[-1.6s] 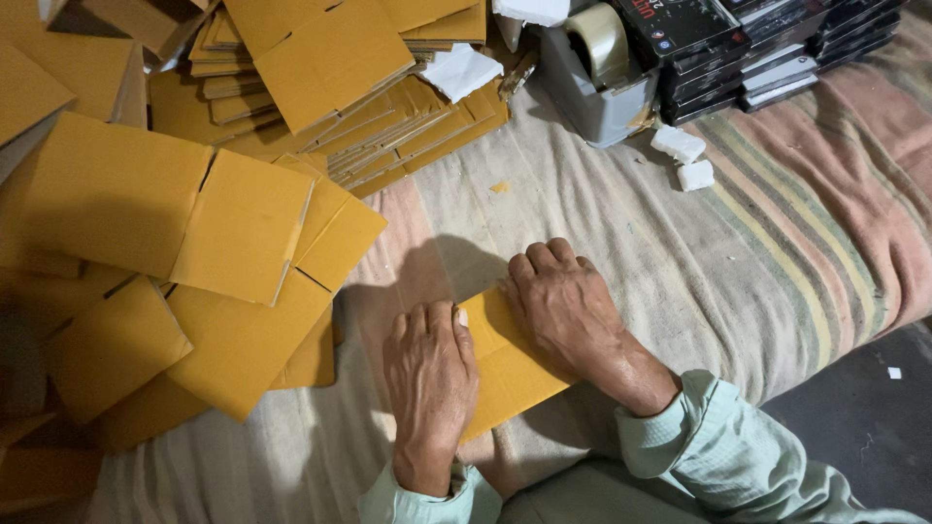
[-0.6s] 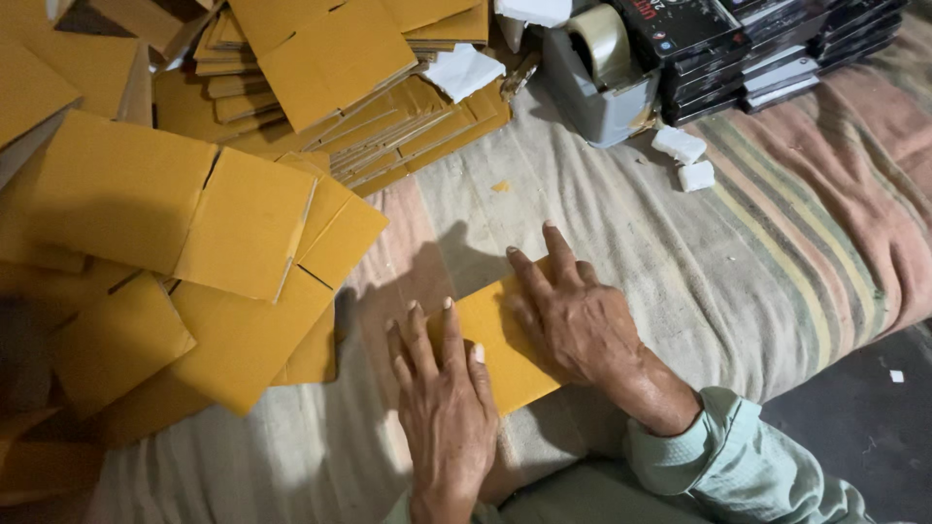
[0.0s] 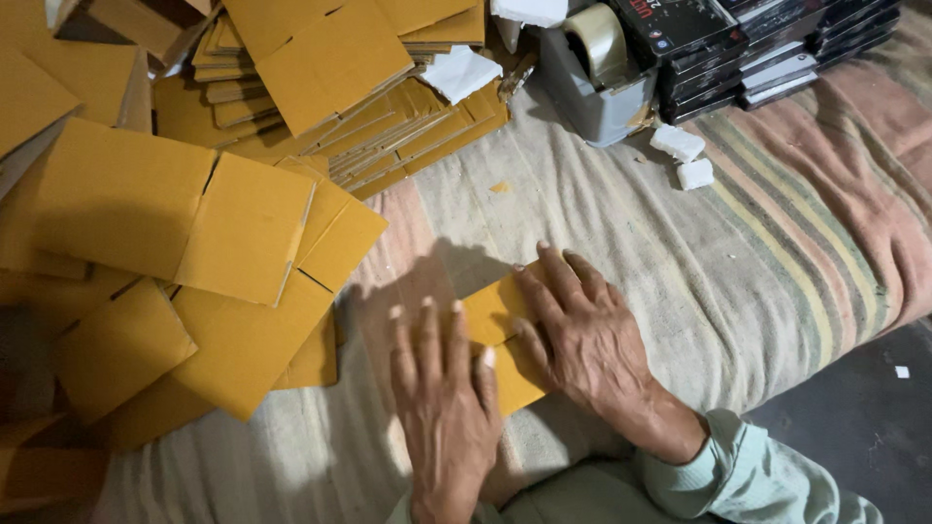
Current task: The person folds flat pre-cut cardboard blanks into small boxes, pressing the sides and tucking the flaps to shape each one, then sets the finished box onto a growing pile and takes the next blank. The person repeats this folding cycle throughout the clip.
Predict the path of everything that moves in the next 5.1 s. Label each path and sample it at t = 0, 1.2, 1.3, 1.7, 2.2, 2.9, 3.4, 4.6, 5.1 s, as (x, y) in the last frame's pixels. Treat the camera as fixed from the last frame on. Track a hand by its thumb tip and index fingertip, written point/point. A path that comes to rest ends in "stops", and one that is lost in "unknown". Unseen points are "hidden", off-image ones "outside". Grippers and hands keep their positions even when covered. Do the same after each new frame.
left hand: (488, 349)/(452, 304) (523, 400)/(461, 313) (534, 407)/(464, 314) (513, 417)/(455, 320) (505, 417)/(442, 325) (516, 410)/(465, 315) (503, 361)/(461, 310) (460, 324)/(445, 321) (461, 317)/(446, 320)
right hand: (523, 322)/(525, 265) (512, 419)/(489, 330) (514, 418)/(493, 329) (513, 417)/(498, 331) (573, 359)/(536, 293) (518, 409)/(493, 314) (506, 346)/(504, 282) (495, 303)/(508, 285) (487, 290)/(507, 284)

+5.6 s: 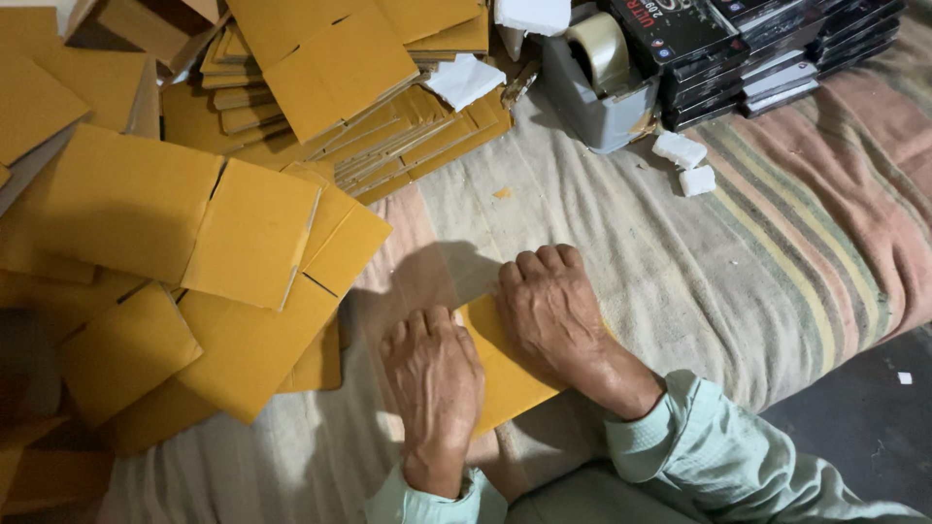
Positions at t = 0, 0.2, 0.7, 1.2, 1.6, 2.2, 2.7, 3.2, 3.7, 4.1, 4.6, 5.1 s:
left hand: (459, 324)/(450, 327) (482, 329)/(462, 292) (481, 337)/(464, 305) (485, 341)/(465, 305) (485, 341)/(464, 302) (483, 330)/(464, 303) (487, 323)/(447, 294) (488, 315)/(468, 292) (482, 330)/(470, 310) (473, 322)/(454, 322) (486, 319)/(456, 301) (460, 329)/(426, 296)
right hand: (501, 295)/(515, 286) (480, 323)/(476, 302) (482, 326)/(476, 299) (482, 328)/(485, 305) (481, 327)/(480, 303) (484, 313)/(503, 300) (500, 311)/(514, 271) (500, 308)/(512, 288) (488, 319)/(493, 301) (497, 312)/(512, 289) (497, 309)/(514, 269) (519, 292)/(523, 241)

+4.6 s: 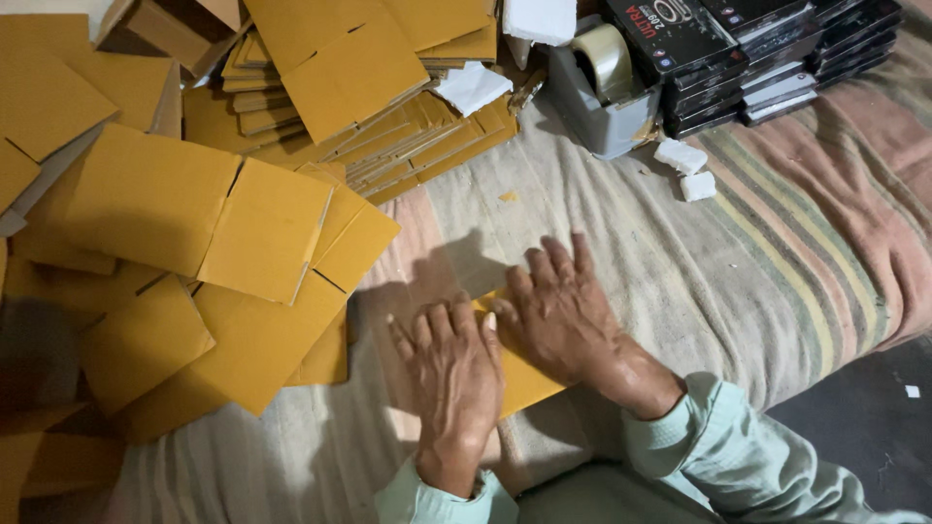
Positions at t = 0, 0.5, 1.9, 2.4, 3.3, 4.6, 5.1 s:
left hand: (490, 317)/(461, 299) (464, 327)/(432, 294) (448, 343)/(418, 306) (475, 326)/(461, 302) (515, 395)/(480, 325) (515, 417)/(442, 350) (511, 414)/(446, 354)
right hand: (501, 308)/(518, 270) (522, 292)/(527, 243) (519, 300)/(524, 250) (502, 320)/(511, 294) (532, 383)/(501, 323) (540, 425)/(555, 307) (542, 397)/(553, 301)

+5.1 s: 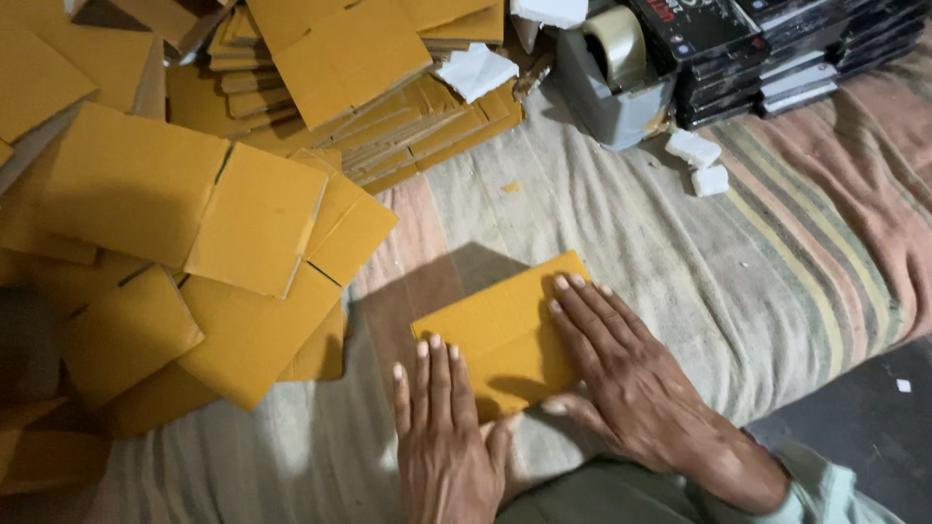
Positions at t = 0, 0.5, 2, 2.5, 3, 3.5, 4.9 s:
small yellow cardboard box: (513, 342) (505, 334) (513, 353) (495, 304) (516, 389) (507, 381) (497, 343)
left hand: (512, 414)/(446, 351) (461, 348)/(419, 302) (454, 368)/(434, 347) (469, 365)/(376, 302) (432, 439)/(417, 405) (444, 435)/(476, 398) (428, 367)/(401, 326)
right hand: (545, 399)/(558, 300) (539, 302)/(553, 239) (566, 309)/(587, 256) (557, 353)/(570, 222) (611, 400)/(617, 341) (549, 391)/(519, 330) (510, 348)/(519, 284)

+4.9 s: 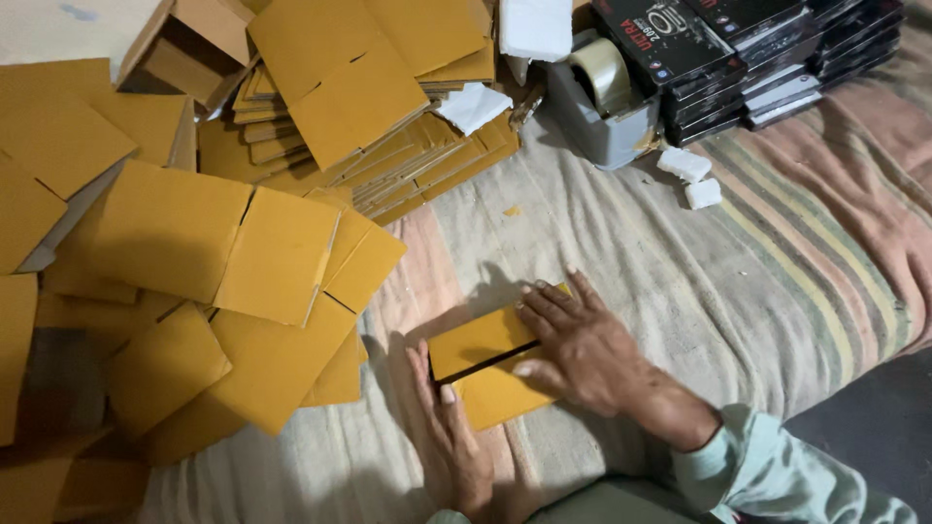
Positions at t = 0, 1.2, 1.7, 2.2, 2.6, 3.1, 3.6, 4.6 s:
left hand: (440, 387)/(414, 349) (414, 403)/(418, 352) (529, 340)/(497, 297) (460, 344)/(434, 318) (477, 339)/(471, 329) (480, 326)/(474, 320) (481, 327)/(469, 334) (469, 351)/(439, 318)
right hand: (519, 366)/(526, 303) (443, 381)/(443, 325) (531, 327)/(546, 274) (481, 346)/(485, 301) (489, 332)/(493, 308) (489, 333)/(501, 316) (487, 332)/(508, 318) (517, 328)/(525, 277)

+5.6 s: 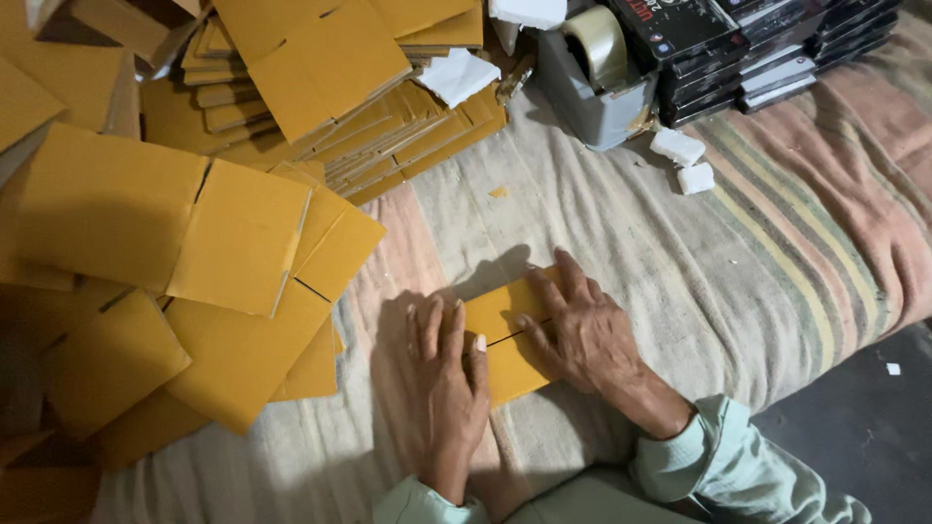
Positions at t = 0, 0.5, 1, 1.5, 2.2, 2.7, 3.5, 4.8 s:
left hand: (477, 341)/(456, 303) (477, 352)/(451, 312) (484, 312)/(461, 288) (482, 298)/(466, 301) (466, 295)/(454, 298) (468, 298)/(459, 303) (495, 336)/(462, 287) (493, 393)/(455, 320)
right hand: (527, 324)/(537, 270) (522, 333)/(528, 275) (489, 315)/(503, 272) (500, 292)/(511, 271) (508, 280)/(519, 269) (506, 289)/(513, 274) (497, 335)/(488, 274) (545, 352)/(532, 280)

